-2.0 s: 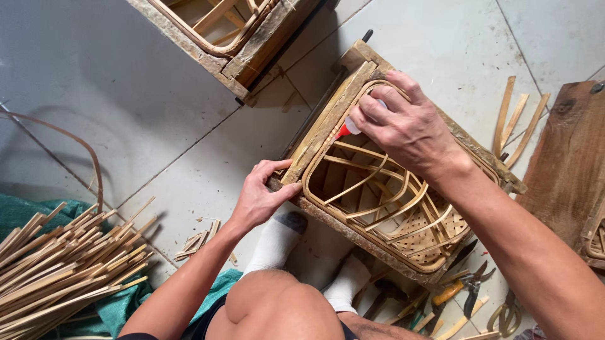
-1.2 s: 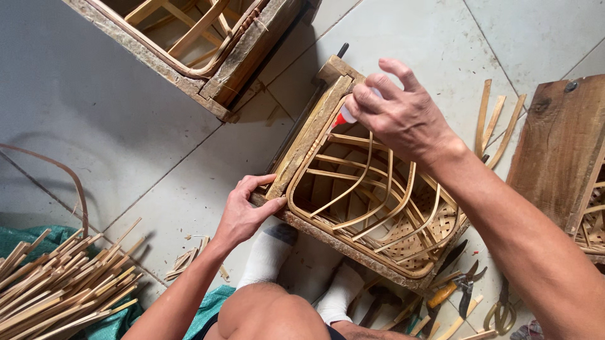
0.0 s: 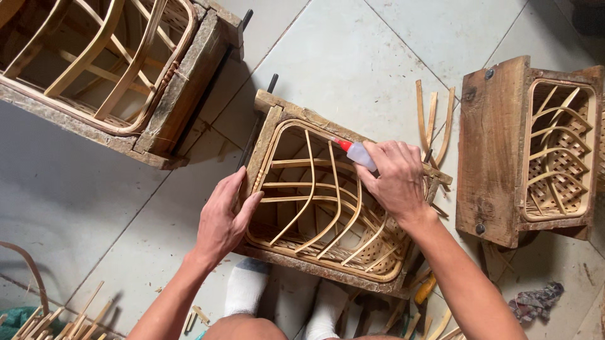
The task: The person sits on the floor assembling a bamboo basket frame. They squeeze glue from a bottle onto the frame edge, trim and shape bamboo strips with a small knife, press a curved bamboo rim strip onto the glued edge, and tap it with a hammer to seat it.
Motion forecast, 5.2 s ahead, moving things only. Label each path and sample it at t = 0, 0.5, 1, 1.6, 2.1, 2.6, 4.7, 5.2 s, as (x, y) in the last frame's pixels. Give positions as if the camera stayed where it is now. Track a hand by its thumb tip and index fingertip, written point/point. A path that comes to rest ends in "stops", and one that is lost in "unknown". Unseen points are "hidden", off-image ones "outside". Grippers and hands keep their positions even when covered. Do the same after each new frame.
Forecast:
glue bottle with red cap: (360, 155) (354, 154) (367, 161) (377, 170) (380, 170) (399, 204) hidden (415, 231)
wooden mold with bamboo basket: (336, 196) (324, 197) (312, 195) (290, 190) (276, 185) (256, 180) (362, 182) (253, 145)
large wooden mold with bamboo basket: (104, 66) (104, 66) (104, 66) (104, 66) (104, 66) (104, 66) hidden outside
left hand: (257, 195)/(242, 168) (247, 197)/(233, 171) (236, 197)/(222, 168) (214, 195)/(198, 159) (200, 189)/(183, 150) (187, 184)/(163, 133) unknown
right hand: (357, 167)/(365, 143) (356, 164)/(363, 146) (371, 169)/(376, 152) (383, 178)/(390, 162) (389, 179)/(394, 164) (392, 213)/(409, 202) (401, 197)/(396, 199) (364, 209)/(357, 205)

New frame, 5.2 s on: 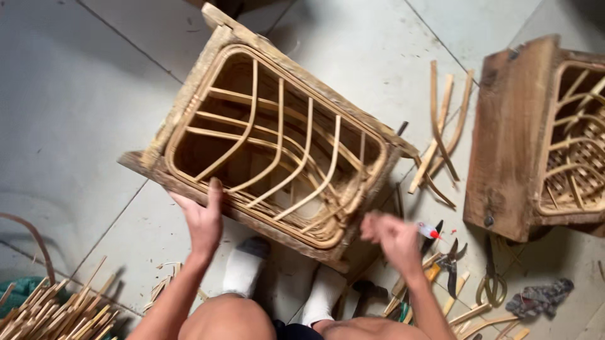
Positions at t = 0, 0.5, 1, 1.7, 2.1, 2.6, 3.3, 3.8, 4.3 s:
wooden mold with bamboo basket: (274, 146) (285, 135) (307, 124) (317, 142) stops
bamboo rim hoop: (28, 236) (28, 236) (28, 236) (28, 236) outside (48, 213) (211, 152) (287, 121) (306, 136)
dark-bladed knife with wooden handle: (427, 244) (427, 244) (427, 244) (427, 244) (427, 244) (427, 244) (456, 288) (436, 328) (402, 317)
left hand: (215, 179)/(163, 166) (242, 100)/(186, 63) (279, 100)/(249, 55) (44, 252)/(22, 250) (62, 233)/(51, 220) (219, 302)/(227, 290) (245, 202)/(262, 184) (288, 234)/(306, 218) (261, 240)/(274, 225)
right hand: (379, 210)/(372, 206) (379, 195)/(389, 180) (346, 244)/(360, 227) (389, 203)/(387, 192) (398, 208)/(398, 200) (453, 279)/(455, 271) (435, 253)/(433, 252) (389, 279)/(373, 268) (363, 256)/(347, 232)

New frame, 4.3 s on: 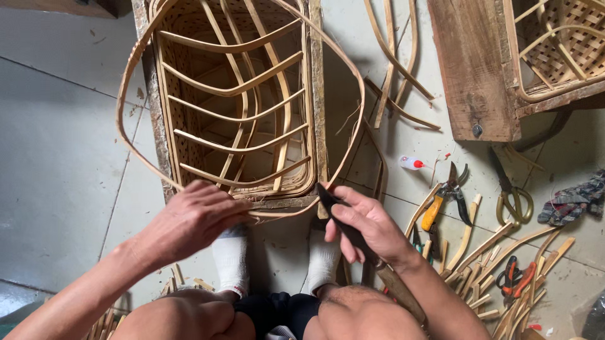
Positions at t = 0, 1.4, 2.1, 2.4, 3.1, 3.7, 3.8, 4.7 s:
bamboo rim hoop: (241, 99) (279, 82) (256, 72) (289, 79) (240, 107) (189, 110) (195, 111) (219, 123)
dark-bladed knife with wooden handle: (371, 253) (372, 214) (391, 235) (411, 221) (374, 256) (360, 274) (360, 277) (357, 269)
left hand: (235, 219)/(246, 201) (266, 190)/(276, 160) (269, 198)/(271, 183) (244, 177)/(246, 151) (287, 218)/(291, 196) (280, 232)/(287, 206) (274, 238)/(284, 211) (278, 245)/(283, 219)
right hand: (343, 205)/(325, 186) (352, 164)/(330, 169) (375, 188)/(350, 173) (396, 167)/(374, 163) (341, 216)/(329, 188) (325, 235)/(308, 209) (328, 238)/(309, 214) (324, 235)/(309, 216)

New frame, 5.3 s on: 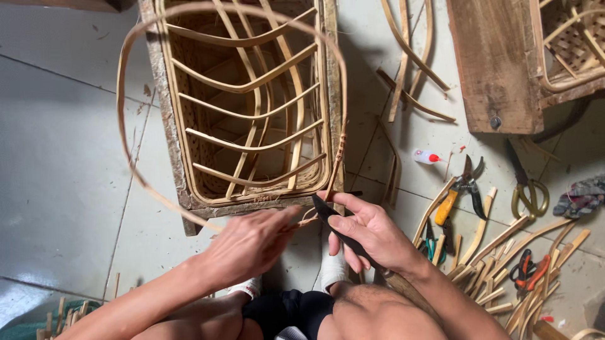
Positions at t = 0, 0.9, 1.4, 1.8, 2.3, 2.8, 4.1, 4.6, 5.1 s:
bamboo rim hoop: (232, 115) (205, 111) (214, 115) (209, 118) (247, 92) (272, 101) (260, 87) (261, 97) (120, 129)
dark-bladed knife with wooden handle: (369, 257) (358, 276) (360, 273) (369, 271) (386, 259) (375, 253) (409, 209) (355, 197) (355, 197)
short bamboo sliver: hidden hidden hidden (310, 247) hidden hidden hidden (328, 214) (350, 204)
left hand: (287, 238)/(291, 214) (272, 252)/(285, 233) (265, 270)/(284, 241) (253, 280)/(276, 250) (257, 220)/(271, 201) (311, 229)/(299, 218) (279, 195)/(301, 210) (291, 231)/(287, 213) (199, 195)/(200, 191)
right hand: (333, 222)/(317, 198) (320, 252)/(302, 225) (328, 251)/(308, 229) (343, 246)/(327, 228) (357, 236)/(337, 201) (348, 214)/(322, 196) (401, 201)/(411, 180) (347, 224)/(340, 211) (355, 210)/(356, 201)

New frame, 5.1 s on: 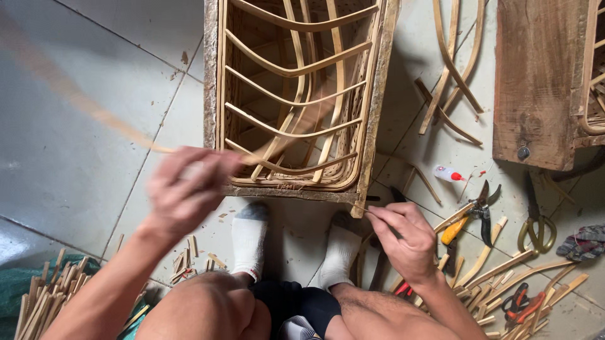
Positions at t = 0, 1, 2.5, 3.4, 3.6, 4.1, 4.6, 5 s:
bamboo rim hoop: (161, 94) (66, 172) stops
short bamboo sliver: (367, 211) (315, 190) (323, 188) (325, 191) stops
left hand: (221, 175)/(223, 170) (294, 215)/(306, 199) (292, 205)/(301, 190) (296, 219)/(319, 196) (297, 219)/(318, 193) (299, 219)/(320, 193) (300, 220)/(321, 195) (298, 225)/(320, 199)
right hand: (370, 217)/(373, 208) (331, 197)/(331, 191) (344, 198)/(345, 190) (337, 199)/(335, 189) (346, 199)/(344, 189) (344, 196)/(340, 188) (336, 195)/(336, 183) (343, 192)/(337, 191)

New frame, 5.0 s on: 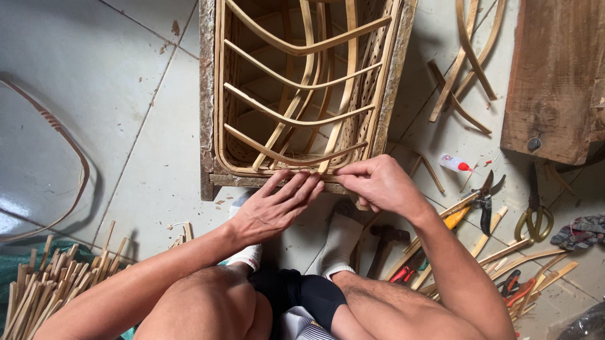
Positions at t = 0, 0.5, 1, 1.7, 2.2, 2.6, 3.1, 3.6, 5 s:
short bamboo sliver: (326, 176) (328, 176) (329, 178) (327, 172) (315, 171) (304, 175) (305, 172) (327, 177) (322, 174)
left hand: (295, 210)/(319, 184) (297, 210)/(320, 184) (301, 208)/(322, 181) (301, 205)/(322, 180) (281, 200)/(301, 174) (278, 195)/(290, 173) (286, 192)/(299, 173) (292, 200)/(311, 175) (323, 212)/(318, 178)
right hand: (344, 177)/(337, 176) (342, 177)/(337, 175) (342, 180)/(338, 176) (339, 180)/(334, 170) (330, 173)/(328, 173) (321, 179)/(318, 174) (317, 183)/(314, 176) (346, 180)/(347, 171) (338, 183)/(335, 174)

